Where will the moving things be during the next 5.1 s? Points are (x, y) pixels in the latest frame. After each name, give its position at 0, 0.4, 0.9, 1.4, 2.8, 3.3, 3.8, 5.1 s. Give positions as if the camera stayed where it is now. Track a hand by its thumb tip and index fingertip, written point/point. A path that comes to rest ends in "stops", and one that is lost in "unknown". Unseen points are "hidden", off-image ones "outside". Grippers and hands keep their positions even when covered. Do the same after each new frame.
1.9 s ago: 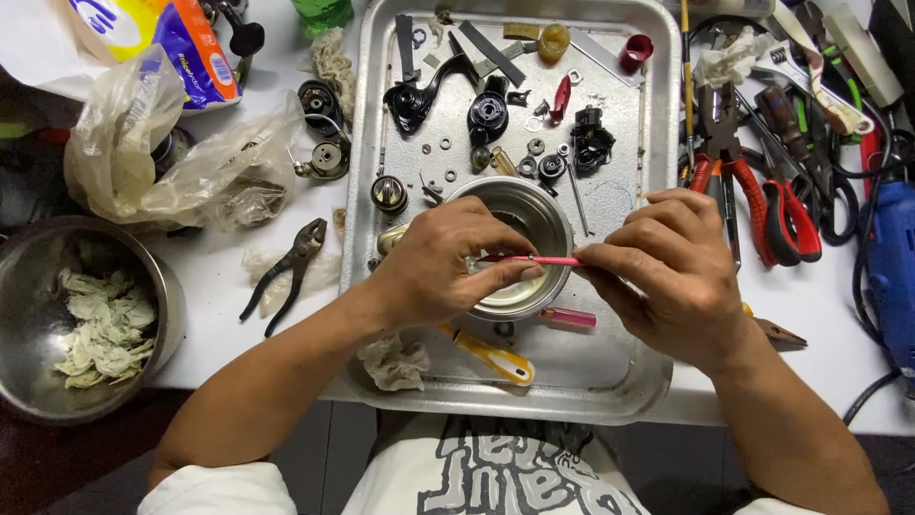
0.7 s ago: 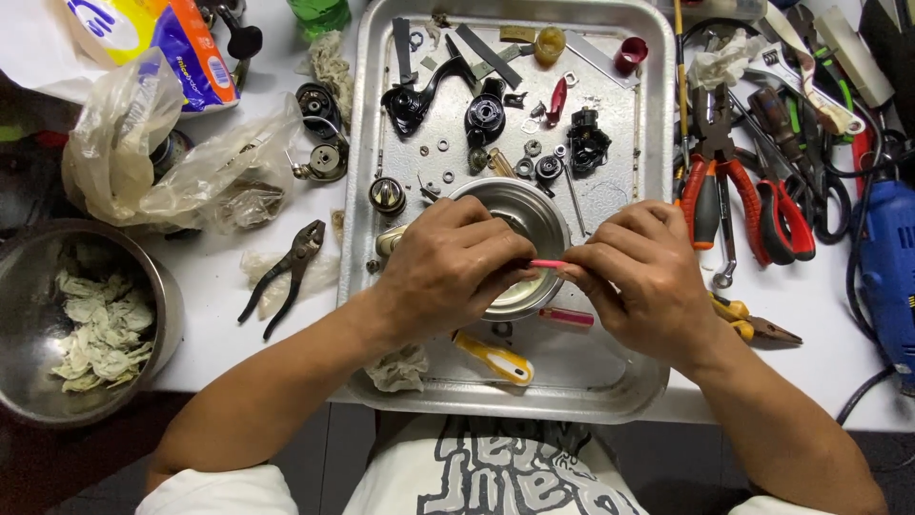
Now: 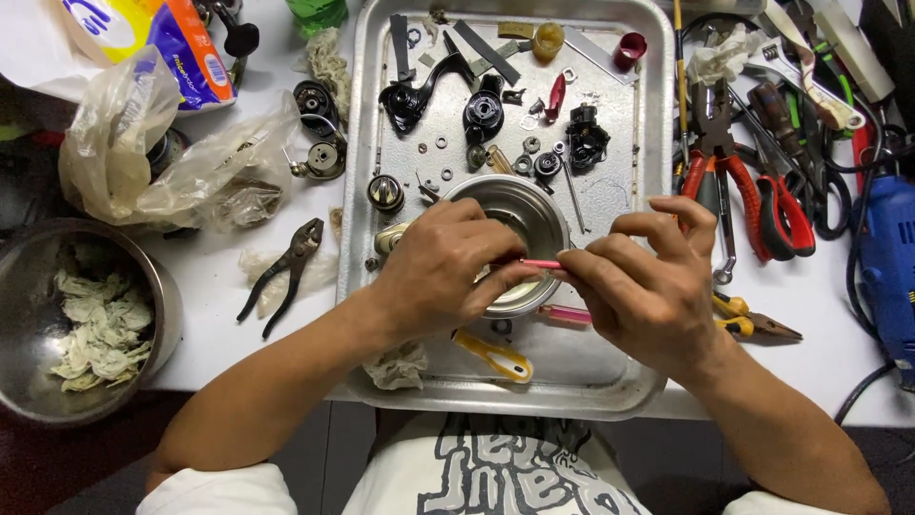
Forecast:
left hand: (538, 274)/(518, 259) (534, 272)/(517, 273) (537, 278)/(521, 269) (538, 280)/(517, 265) (532, 266)/(527, 253) (539, 279)/(534, 247) (543, 292)/(535, 226) (543, 271)/(527, 253)

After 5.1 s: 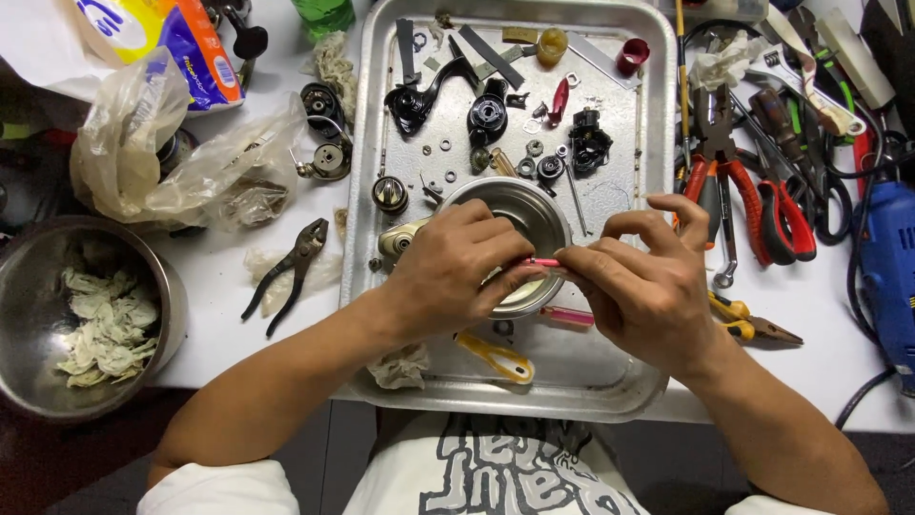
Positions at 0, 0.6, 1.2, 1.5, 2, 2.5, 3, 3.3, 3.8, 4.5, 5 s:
left hand: (545, 273)/(529, 255) (541, 270)/(529, 260) (544, 282)/(529, 260) (540, 284)/(516, 287) (544, 292)/(536, 253) (538, 275)/(536, 252) (534, 274)/(529, 258) (545, 283)/(527, 262) (538, 282)/(524, 253) (537, 276)/(532, 257) (534, 277)/(515, 280)
right hand: (565, 264)/(563, 258) (556, 272)/(561, 266) (559, 271)/(560, 262) (563, 266)/(556, 263) (553, 273)/(559, 263) (552, 274)/(560, 265) (549, 273)/(555, 263) (550, 274)/(555, 268) (553, 259)/(554, 262) (549, 276)/(553, 267) (552, 281)/(558, 271)

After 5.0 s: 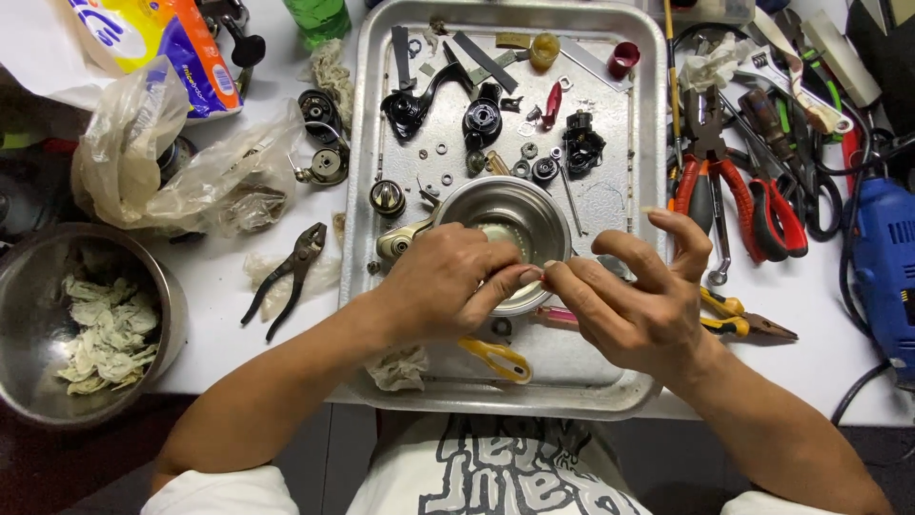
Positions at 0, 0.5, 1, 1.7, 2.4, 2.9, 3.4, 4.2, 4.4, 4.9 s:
thin red-handled brush: (540, 275) (541, 275) (539, 280) (541, 257) (538, 260) (542, 243) (573, 207) (588, 189) stops
tiny metal bearing: hidden hidden hidden (520, 257) (516, 258) (508, 239) hidden hidden hidden hidden
left hand: (530, 276)/(512, 280) (530, 273)/(506, 283) (537, 277)/(506, 315) (535, 268)/(525, 250) (533, 271)/(523, 251) (523, 254)/(508, 235) (506, 250)/(512, 209) (496, 240)/(486, 225) (504, 223)/(485, 244) (487, 214)/(480, 233)
right hand: (547, 279)/(554, 269) (552, 268)/(555, 268) (562, 268)/(564, 271) (564, 261)/(570, 255) (560, 263)/(569, 256) (570, 258)/(584, 246) (603, 216)/(628, 213) (618, 206)/(642, 206) (616, 208)/(641, 208) (613, 208)/(635, 208)

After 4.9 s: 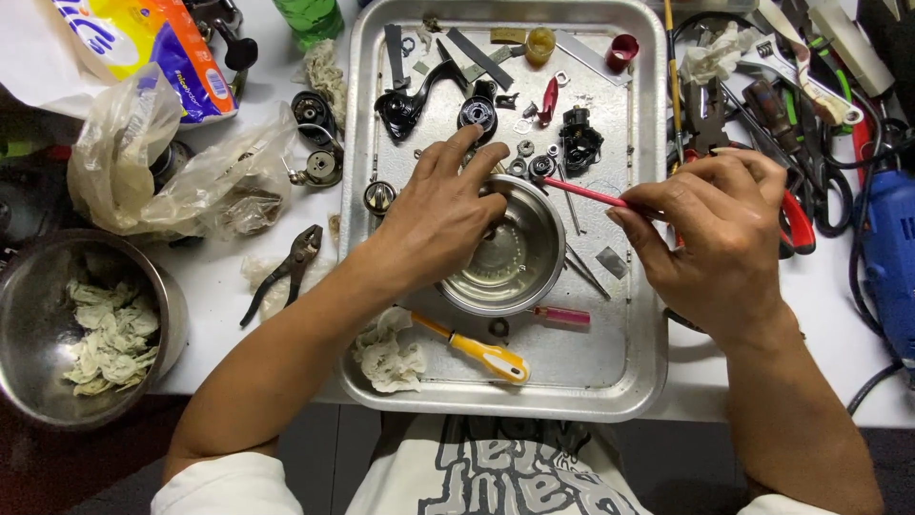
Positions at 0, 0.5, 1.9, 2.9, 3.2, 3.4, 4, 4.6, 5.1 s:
thin red-handled brush: (576, 189) (573, 192) (552, 222) (528, 244) (532, 251) stops
tiny metal bearing: hidden hidden (510, 210) (522, 243) (526, 251) (525, 252) (523, 256) hidden hidden
left hand: (482, 214)/(475, 234) (491, 232)/(473, 255) (500, 221)/(494, 201) (518, 257)/(514, 237) (526, 265)/(525, 237) (526, 267)/(524, 244) (531, 270)/(524, 244) (532, 270)/(521, 253) (535, 271)/(522, 245)
right hand: (607, 207)/(629, 207) (602, 210)/(626, 207) (583, 238)/(601, 230) (555, 253)/(562, 241) (549, 256)/(558, 250) (549, 258)/(555, 248) (549, 255)/(549, 250) stops

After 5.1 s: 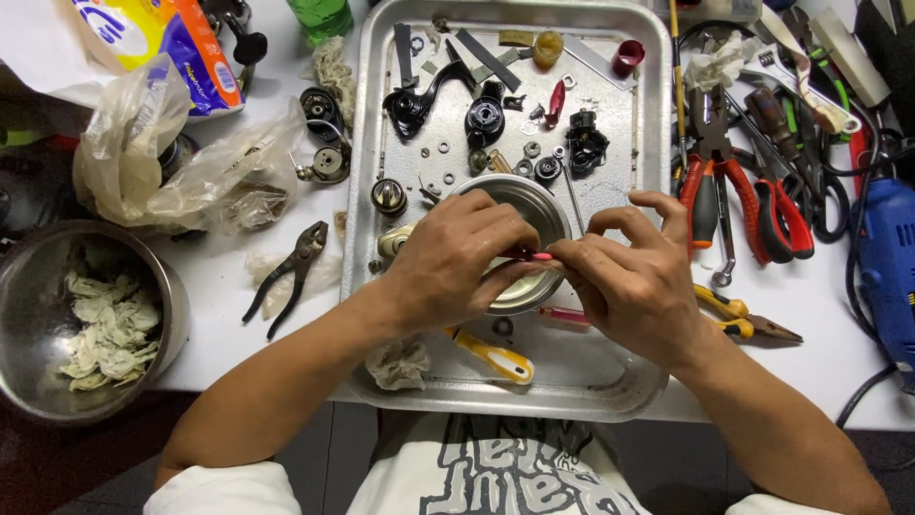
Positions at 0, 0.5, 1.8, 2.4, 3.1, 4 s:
left hand: (543, 270)/(531, 244) (538, 268)/(521, 258) (536, 270)/(530, 244) (541, 268)/(514, 273) (541, 279)/(522, 270) (532, 275)/(531, 252)

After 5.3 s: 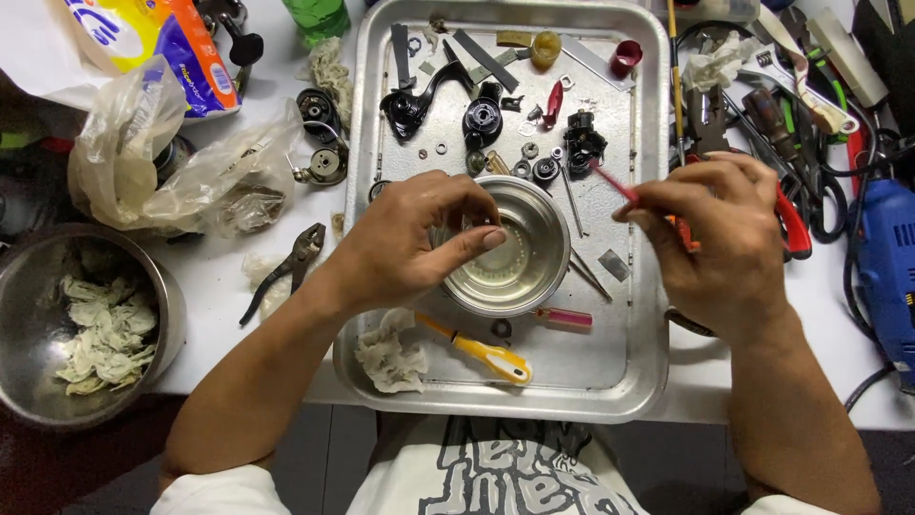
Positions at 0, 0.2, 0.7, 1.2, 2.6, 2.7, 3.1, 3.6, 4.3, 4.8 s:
thin red-handled brush: (620, 189) (682, 135) (634, 66) (590, 66) (592, 82) stops
tiny metal bearing: (496, 225) (507, 229) (496, 206) (502, 215) (521, 230) (519, 229) (507, 230) (512, 229) hidden hidden
crumpled white tissue: (718, 61) (718, 61) (718, 61) (718, 61) (718, 61) (718, 61) (718, 61) outside (527, 268) (494, 278)
left hand: (500, 244)/(494, 228) (494, 244)/(502, 222) (493, 212)/(501, 210) (495, 228)/(497, 208) (507, 236)/(516, 225) (507, 234)/(513, 224) (496, 242)/(502, 219) (502, 239)/(509, 221) (511, 252)/(538, 251) (513, 271)/(519, 243)
right hand: (630, 213)/(634, 201) (673, 167)/(679, 151) (648, 59)/(617, 49) (594, 81)/(599, 53) (561, 241)/(560, 218) (572, 233)/(573, 211) (740, 58)/(756, 24) outside (543, 267)/(540, 241) (533, 262)/(523, 250)

